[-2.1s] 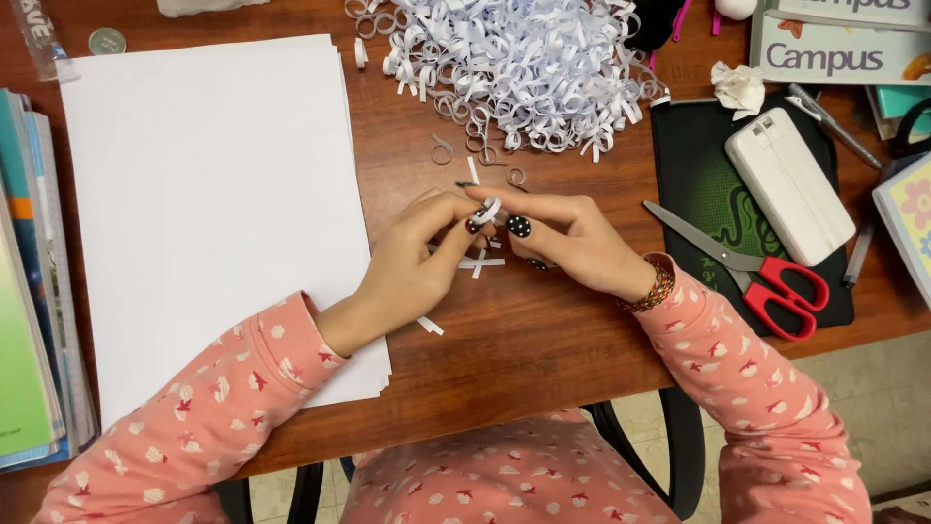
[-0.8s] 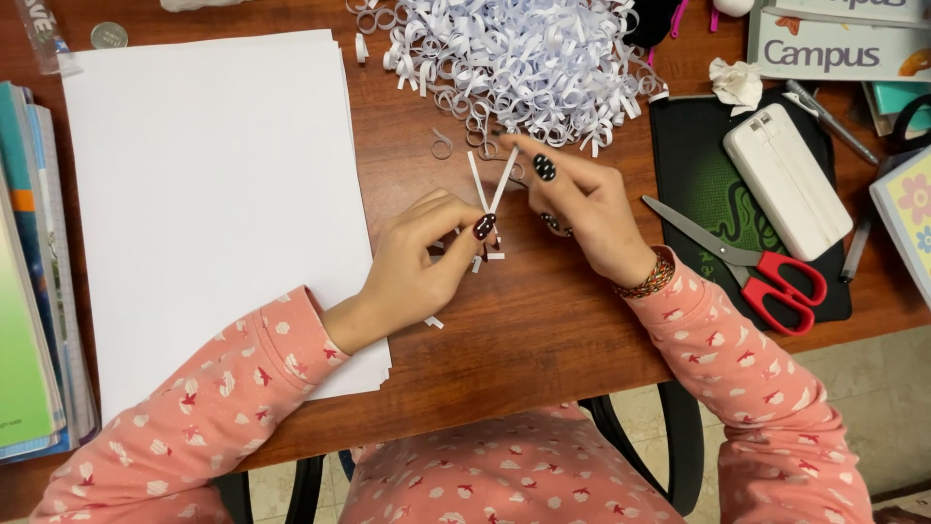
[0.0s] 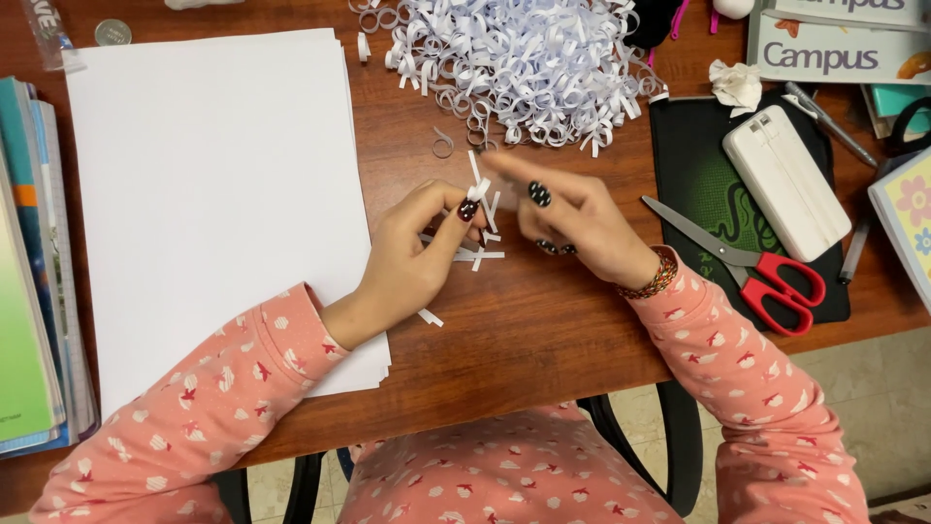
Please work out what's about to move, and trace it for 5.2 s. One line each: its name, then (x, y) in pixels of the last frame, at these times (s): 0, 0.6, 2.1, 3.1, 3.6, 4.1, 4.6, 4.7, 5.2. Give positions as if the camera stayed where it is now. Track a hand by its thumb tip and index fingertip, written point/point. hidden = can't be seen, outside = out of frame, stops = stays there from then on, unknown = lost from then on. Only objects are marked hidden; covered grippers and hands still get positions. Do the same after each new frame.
small clear plastic ruler: (512, 196) (560, 145) (543, 181) (519, 181) (518, 183) (551, 155) (535, 187) (537, 186) (512, 207)
bunch of white paper strips: (477, 194) (500, 177) hidden hidden hidden hidden hidden hidden hidden
bunch of white paper strips: hidden hidden (462, 258) (499, 183) (488, 170) (495, 190) (504, 185) (506, 184) (493, 202)
white paper strip: hidden hidden hidden hidden hidden (519, 146) (496, 236) stops
left hand: (466, 210)/(483, 227) (477, 192)/(489, 216) (448, 242)/(440, 243) (466, 197)/(473, 194) (458, 192)/(463, 192) (463, 204)/(467, 201) (468, 209)/(479, 215) (467, 211)/(481, 217) (474, 213)/(490, 221)
right hand: (534, 187)/(494, 154) (580, 135)/(546, 99) (574, 156)/(529, 118) (544, 172)/(497, 150) (550, 173)/(493, 150) (599, 138)/(540, 116) (562, 173)/(512, 155) (565, 174)/(516, 152) (536, 206)/(493, 188)

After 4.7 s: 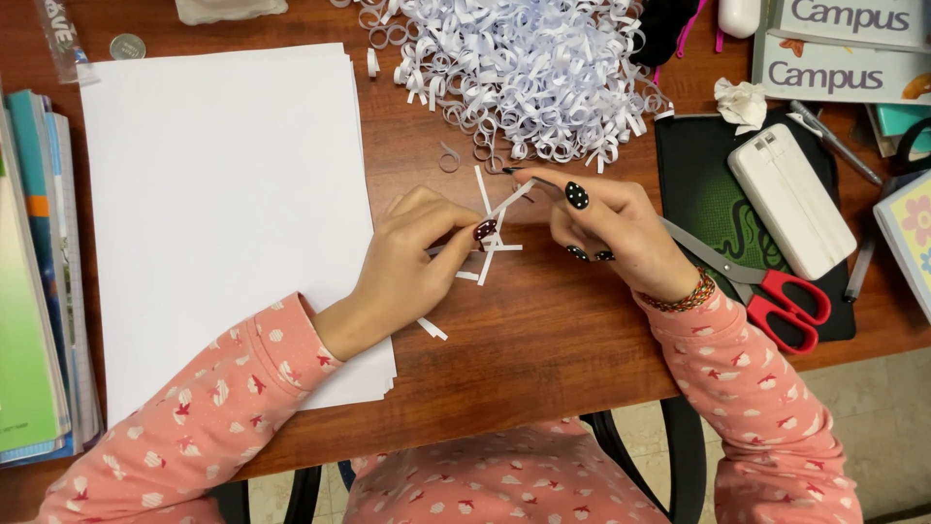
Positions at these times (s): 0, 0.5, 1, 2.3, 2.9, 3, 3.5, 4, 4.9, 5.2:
small clear plastic ruler: (541, 202) (516, 222) (566, 170) (518, 221) (508, 238) (504, 237) (568, 170) (591, 166) (571, 179) (567, 183)
bunch of white paper strips: (511, 199) (497, 218) (505, 238) (480, 215) (490, 223) (491, 221) (498, 167) hidden hidden hidden
bunch of white paper strips: (432, 329) (432, 329) (432, 329) (432, 329) (432, 329) (432, 329) (432, 329) (432, 329) (471, 377) (468, 388)
left hand: (472, 226)/(485, 232) (478, 229)/(494, 237) (485, 241)/(494, 261) (467, 226)/(479, 242) (474, 231)/(486, 247) (479, 239)/(489, 257) (475, 181)/(492, 187) (469, 128)/(484, 111) (483, 445)/(478, 379) (493, 432)/(484, 380)
right hand: (570, 191)/(521, 168) (540, 223)/(497, 203) (601, 153)/(565, 115) (539, 209)/(494, 178) (522, 235)/(478, 204) (518, 234)/(481, 213) (600, 157)/(561, 114) (623, 156)/(582, 107) (606, 172)/(562, 122) (600, 176)/(555, 129)

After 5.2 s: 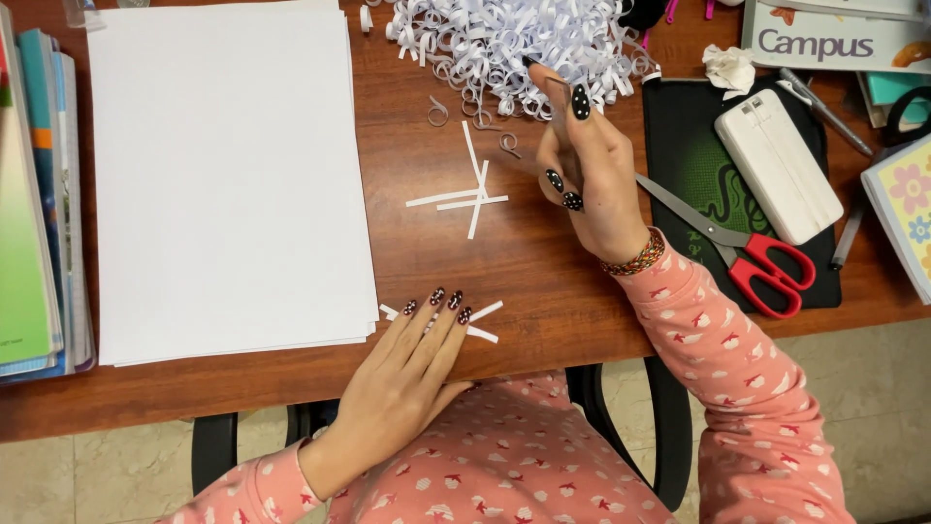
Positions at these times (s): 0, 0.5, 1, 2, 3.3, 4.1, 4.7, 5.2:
small clear plastic ruler: (543, 119) (541, 131) (500, 167) (527, 132) (529, 127) (529, 127) (515, 136) (500, 166)
bunch of white paper strips: (442, 320) (413, 336) (442, 179) (496, 99) (497, 102) (493, 100) (481, 104) (461, 103)
white paper strip: hidden hidden (478, 154) (444, 86) stops
left hand: (472, 379)/(462, 322) (431, 356)/(446, 345) (450, 164)/(453, 154) (470, 145)/(481, 155) (480, 171)/(489, 183) (485, 176)/(491, 192) (473, 166)/(482, 181) (465, 155)/(477, 167)
right hand: (571, 106)/(533, 69) (566, 121)/(529, 78) (524, 152)/(474, 126) (561, 115)/(517, 97) (554, 118)/(529, 92) (552, 116)/(524, 90) (541, 131)/(512, 108) (518, 155)/(480, 131)

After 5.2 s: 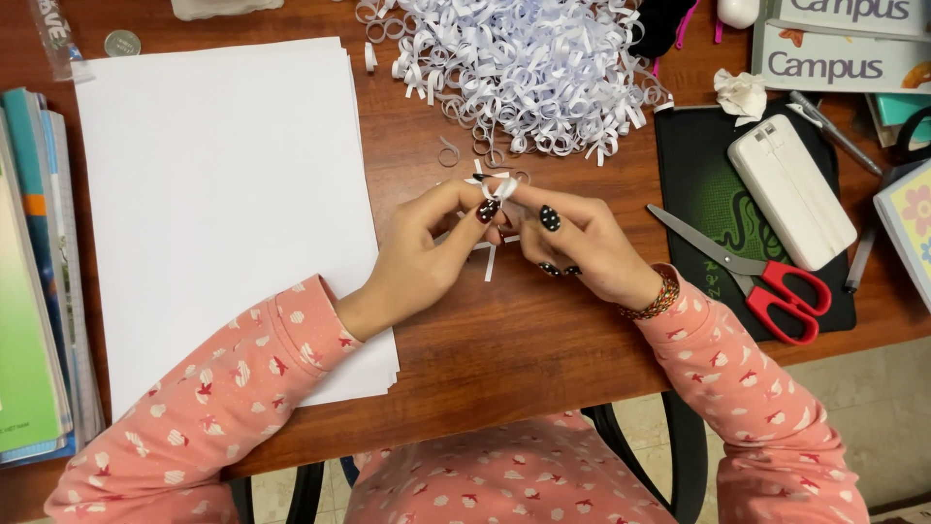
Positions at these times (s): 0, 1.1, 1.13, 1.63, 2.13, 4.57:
small clear plastic ruler: (521, 217) (588, 150) (588, 151) (593, 155) (589, 162) (569, 169)
left hand: (486, 210)/(499, 223) (476, 175)/(481, 177) (475, 157)/(478, 162) (426, 84)/(469, 40) (473, 38)/(481, 42) (475, 42)/(514, 31)
right hand: (541, 209)/(498, 179) (614, 139)/(577, 101) (614, 138)/(577, 100) (616, 144)/(579, 103) (613, 149)/(571, 111) (594, 156)/(552, 127)

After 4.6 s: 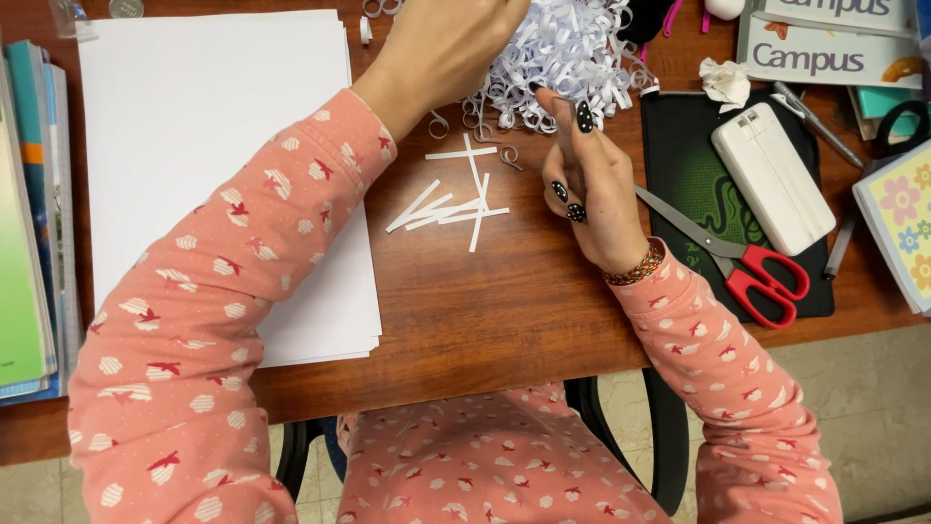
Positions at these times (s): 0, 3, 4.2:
bunch of white paper strips: (415, 205) (415, 205) (448, 200)

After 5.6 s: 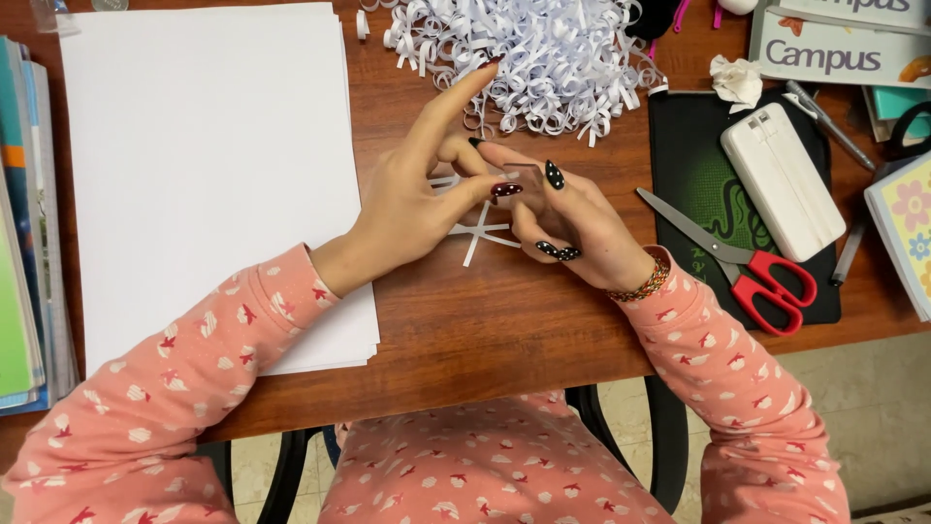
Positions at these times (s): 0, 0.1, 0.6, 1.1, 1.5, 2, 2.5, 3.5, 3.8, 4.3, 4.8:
small clear plastic ruler: (519, 185) (521, 181) (529, 170) (512, 186) (502, 199) (559, 138) (496, 201) (556, 139) (499, 199) (543, 143) (558, 142)
bunch of white paper strips: (505, 178) (505, 175) (502, 165) (511, 164) (519, 172) (488, 192) (485, 180) (502, 206) (481, 175) (499, 205) hidden
left hand: (497, 178)/(488, 73) (500, 176)/(485, 73) (480, 184)/(491, 183) (478, 192)/(492, 193) (477, 192)/(490, 194) (471, 193)/(479, 206) (469, 186)/(484, 196) (471, 205)/(486, 216) (458, 180)/(475, 193) (475, 201)/(484, 218) (476, 66)/(483, 75)
right hand: (546, 170)/(486, 147) (546, 169)/(487, 149) (565, 152)/(507, 133) (534, 174)/(486, 156) (519, 190)/(477, 171) (582, 126)/(546, 94) (513, 198)/(478, 166) (570, 125)/(537, 97) (516, 186)/(475, 158) (564, 133)/(535, 100) (586, 128)/(550, 93)

